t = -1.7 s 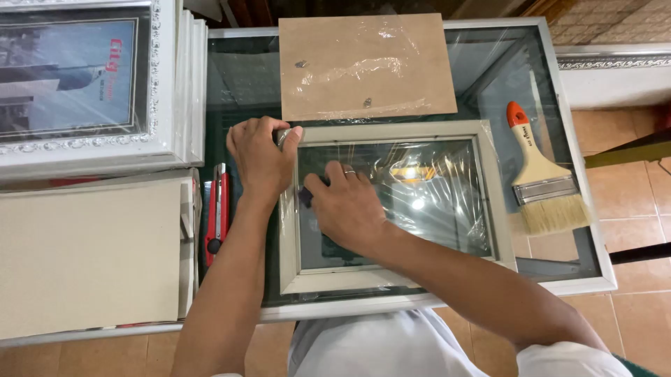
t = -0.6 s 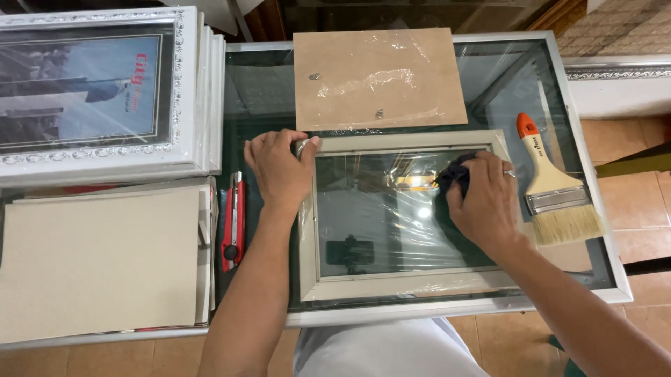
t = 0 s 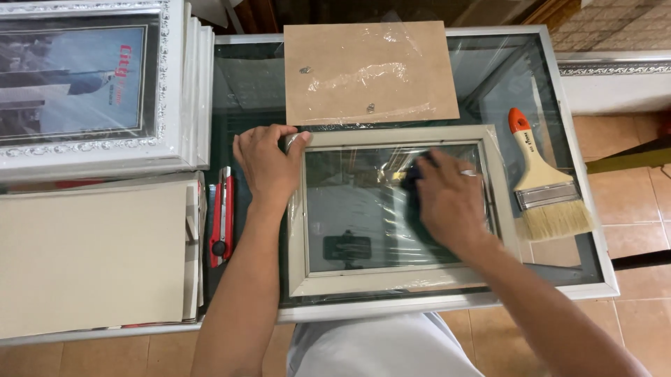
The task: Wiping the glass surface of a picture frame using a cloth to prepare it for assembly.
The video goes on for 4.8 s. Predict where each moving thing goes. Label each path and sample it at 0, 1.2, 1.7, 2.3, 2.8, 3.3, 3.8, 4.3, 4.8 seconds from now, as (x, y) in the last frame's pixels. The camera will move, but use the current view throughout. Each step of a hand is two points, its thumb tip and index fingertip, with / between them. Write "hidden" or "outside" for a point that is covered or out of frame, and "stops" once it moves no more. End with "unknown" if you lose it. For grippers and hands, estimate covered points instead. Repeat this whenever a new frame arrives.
dark navy cloth: (418, 176) (342, 195) (314, 204) (358, 191) (340, 248) (348, 227) (456, 179) (484, 272) (405, 215)
left hand: (307, 135)/(296, 135) (300, 136)/(293, 139) (299, 136)/(291, 140) (297, 136)/(291, 139) (294, 137)/(290, 140) (291, 135)/(288, 137) (308, 141)/(292, 139) stops
right hand: (423, 184)/(420, 161) (342, 188)/(338, 162) (312, 193)/(310, 168) (360, 201)/(359, 167) (347, 268)/(334, 245) (342, 234)/(336, 202) (463, 171)/(453, 155) (478, 255)/(465, 243) (408, 208)/(402, 191)

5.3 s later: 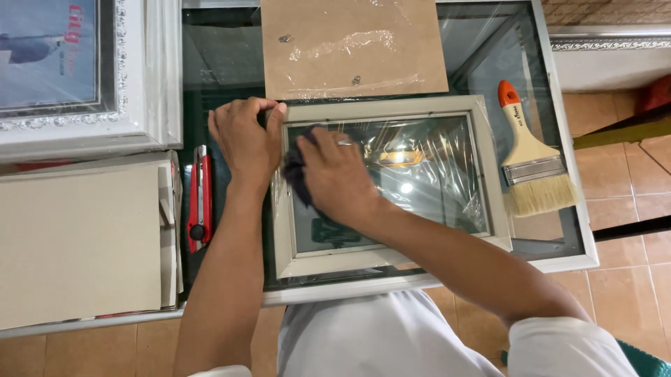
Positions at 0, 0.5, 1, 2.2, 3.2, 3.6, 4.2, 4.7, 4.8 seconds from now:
dark navy cloth: (300, 168) (309, 175) (390, 160) (305, 155) (436, 207) (480, 224) (413, 214) (364, 193) (324, 201)
left hand: (285, 108)/(273, 109) (287, 105)/(277, 108) (395, 154)/(368, 123) (298, 135)/(279, 130) (475, 156)/(465, 142) (457, 233)/(469, 208) (401, 220)/(408, 222) (353, 211)/(350, 202) (324, 196)/(307, 189)
right hand: (304, 165)/(300, 136) (308, 179)/(305, 145) (407, 143)/(386, 148) (452, 105)/(463, 92) (469, 115)/(464, 94) (469, 114)/(462, 97) (474, 112)/(464, 94) stops

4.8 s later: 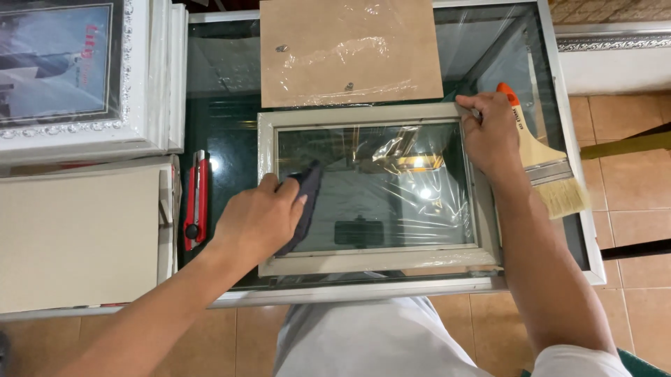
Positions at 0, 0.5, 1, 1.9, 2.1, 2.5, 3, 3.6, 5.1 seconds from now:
dark navy cloth: (302, 204) (446, 194) (362, 174) (399, 167) (445, 159) (434, 180) (445, 215) (455, 126) (350, 188)
left hand: (301, 199)/(288, 192) (460, 165)/(443, 160) (362, 144)/(350, 148) (412, 137)/(396, 142) (465, 130)/(448, 127) (452, 171)/(448, 161) (447, 208)/(455, 198) (265, 105)/(267, 98) (260, 116)/(258, 117)
right hand: (468, 117)/(457, 100) (463, 119)/(453, 101) (464, 116)/(450, 99) (463, 120)/(451, 100) (467, 119)/(452, 99) (463, 120)/(451, 99) (470, 116)/(468, 93) (456, 137)/(468, 114) (352, 208)/(347, 180)

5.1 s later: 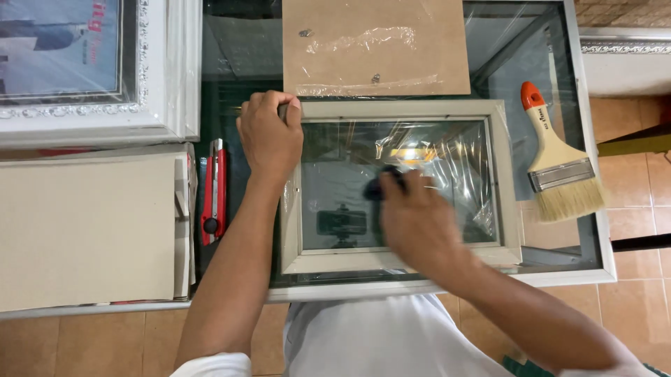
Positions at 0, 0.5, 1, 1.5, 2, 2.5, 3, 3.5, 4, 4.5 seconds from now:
dark navy cloth: (387, 184) (467, 154) (403, 144) (313, 125) (317, 143) (477, 129) (311, 164) (407, 150) (476, 171) (305, 115)
left hand: (296, 105)/(292, 106) (295, 104)/(291, 104) (300, 103)/(296, 103) (293, 102)/(295, 103) (299, 106)/(293, 106) (313, 108)/(293, 102) (315, 109)/(293, 103) (313, 106)/(291, 102) (315, 108)/(294, 103) (292, 100)/(293, 105)
right hand: (389, 205)/(384, 176) (466, 168)/(477, 149) (400, 161)/(397, 147) (317, 141)/(313, 133) (321, 156)/(313, 146) (470, 145)/(471, 127) (322, 177)/(322, 160) (404, 170)/(406, 147) (469, 185)/(472, 171) (307, 129)/(307, 125)

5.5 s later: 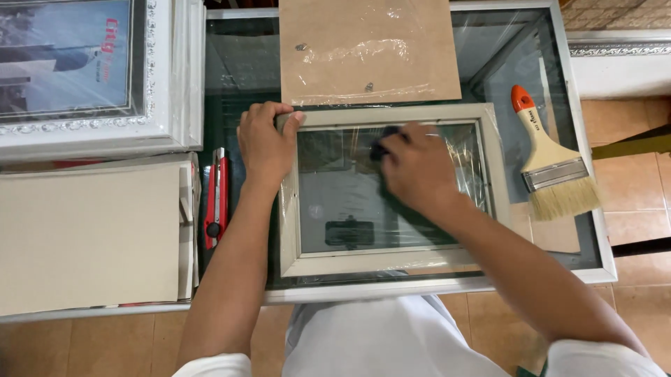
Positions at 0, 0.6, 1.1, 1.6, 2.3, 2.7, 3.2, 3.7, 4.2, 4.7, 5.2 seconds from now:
dark navy cloth: (388, 142) (306, 132) (458, 196) (311, 200) (323, 154) (456, 134) (304, 156) (380, 158) (383, 216) (333, 151) (380, 134)
left hand: (300, 116)/(291, 114) (294, 112)/(290, 113) (295, 112)/(290, 112) (297, 114)/(290, 114) (297, 115)/(290, 116) (293, 111)/(289, 113) (290, 110)/(287, 110) (307, 112)/(309, 98) (353, 204)/(369, 161) (340, 162)/(320, 154) (390, 151)/(376, 145)
right hand: (388, 158)/(384, 144) (310, 153)/(310, 139) (456, 211)/(449, 192) (322, 221)/(317, 198) (326, 175)/(324, 158) (454, 150)/(465, 136) (317, 166)/(309, 158) (375, 166)/(389, 138) (407, 193)/(395, 180) (432, 143)/(439, 121) (490, 115)/(477, 101)

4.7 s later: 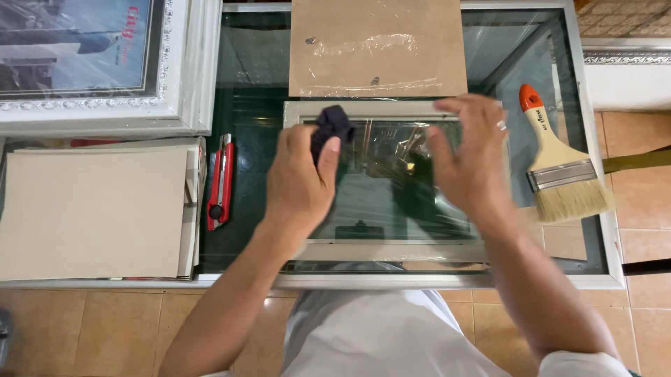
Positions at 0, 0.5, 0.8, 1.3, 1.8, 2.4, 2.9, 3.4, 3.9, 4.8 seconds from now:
dark navy cloth: (330, 131) (384, 124) (482, 123) (327, 117) (485, 118) (472, 219) (347, 195) (429, 176) (422, 160) (407, 146)
left hand: (335, 141)/(318, 134) (393, 141)/(380, 134) (481, 137)/(479, 131) (334, 131)/(325, 124) (483, 124)/(481, 125) (454, 222)/(475, 232) (346, 221)/(361, 215) (426, 195)/(441, 190) (422, 173)/(437, 170) (405, 147)/(426, 153)
right hand: (429, 129)/(437, 107) (499, 109)/(486, 95) (496, 115)/(489, 92) (499, 110)/(488, 92) (500, 115)/(486, 93) (501, 114)/(489, 99) (498, 112)/(486, 100) (501, 116)/(489, 99) (499, 111)/(487, 101) (511, 109)/(492, 92)

